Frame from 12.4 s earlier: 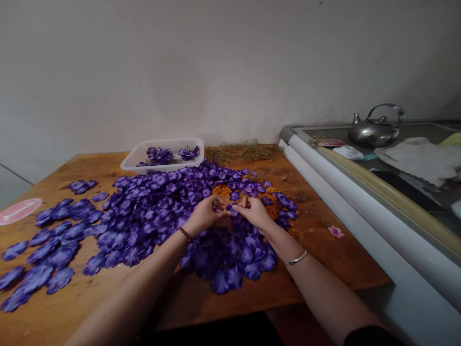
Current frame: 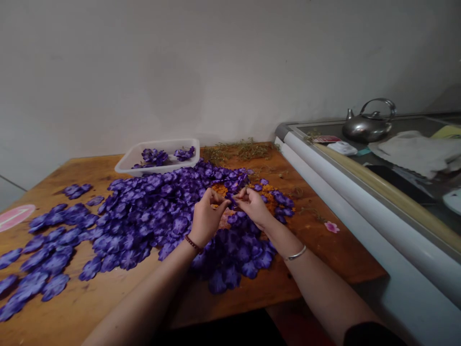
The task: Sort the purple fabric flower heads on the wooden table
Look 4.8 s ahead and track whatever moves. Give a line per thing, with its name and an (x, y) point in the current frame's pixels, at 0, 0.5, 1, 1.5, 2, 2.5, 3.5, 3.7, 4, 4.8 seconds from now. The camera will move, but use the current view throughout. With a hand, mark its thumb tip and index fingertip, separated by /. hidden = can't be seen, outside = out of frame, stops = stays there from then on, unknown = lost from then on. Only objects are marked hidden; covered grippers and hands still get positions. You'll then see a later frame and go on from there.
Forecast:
left hand: (229, 200)/(217, 204) (234, 203)/(224, 194) (227, 198)/(217, 194) (229, 200)/(219, 200) (229, 200)/(218, 200) (230, 200)/(222, 201) (224, 194)/(213, 199) (224, 194)/(214, 198) (221, 197)/(216, 198) (222, 199)/(222, 198)
right hand: (229, 202)/(241, 198) (229, 200)/(242, 198) (230, 199)/(231, 210) (230, 199)/(231, 213) (230, 198)/(230, 212) (230, 197)/(231, 212) (246, 184)/(237, 187) (242, 194)/(239, 185) stops

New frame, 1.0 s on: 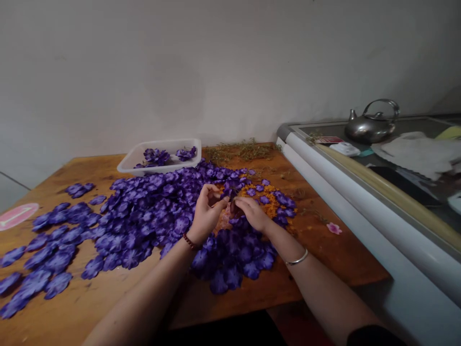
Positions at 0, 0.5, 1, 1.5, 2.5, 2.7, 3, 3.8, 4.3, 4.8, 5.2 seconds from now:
left hand: (229, 198)/(219, 194) (231, 200)/(221, 200) (231, 200)/(220, 200) (232, 200)/(224, 200) (226, 194)/(214, 199) (225, 194)/(216, 198) (223, 197)/(218, 197) (224, 199)/(224, 198) (233, 203)/(234, 205) (229, 195)/(227, 198) (230, 198)/(225, 201)
right hand: (232, 199)/(232, 210) (232, 199)/(233, 213) (232, 198)/(232, 212) (232, 197)/(233, 212) (248, 184)/(239, 187) (243, 194)/(241, 185) (243, 194)/(241, 182) (242, 196)/(240, 183) (239, 201)/(235, 188) (234, 199)/(237, 196) (228, 205)/(228, 200)

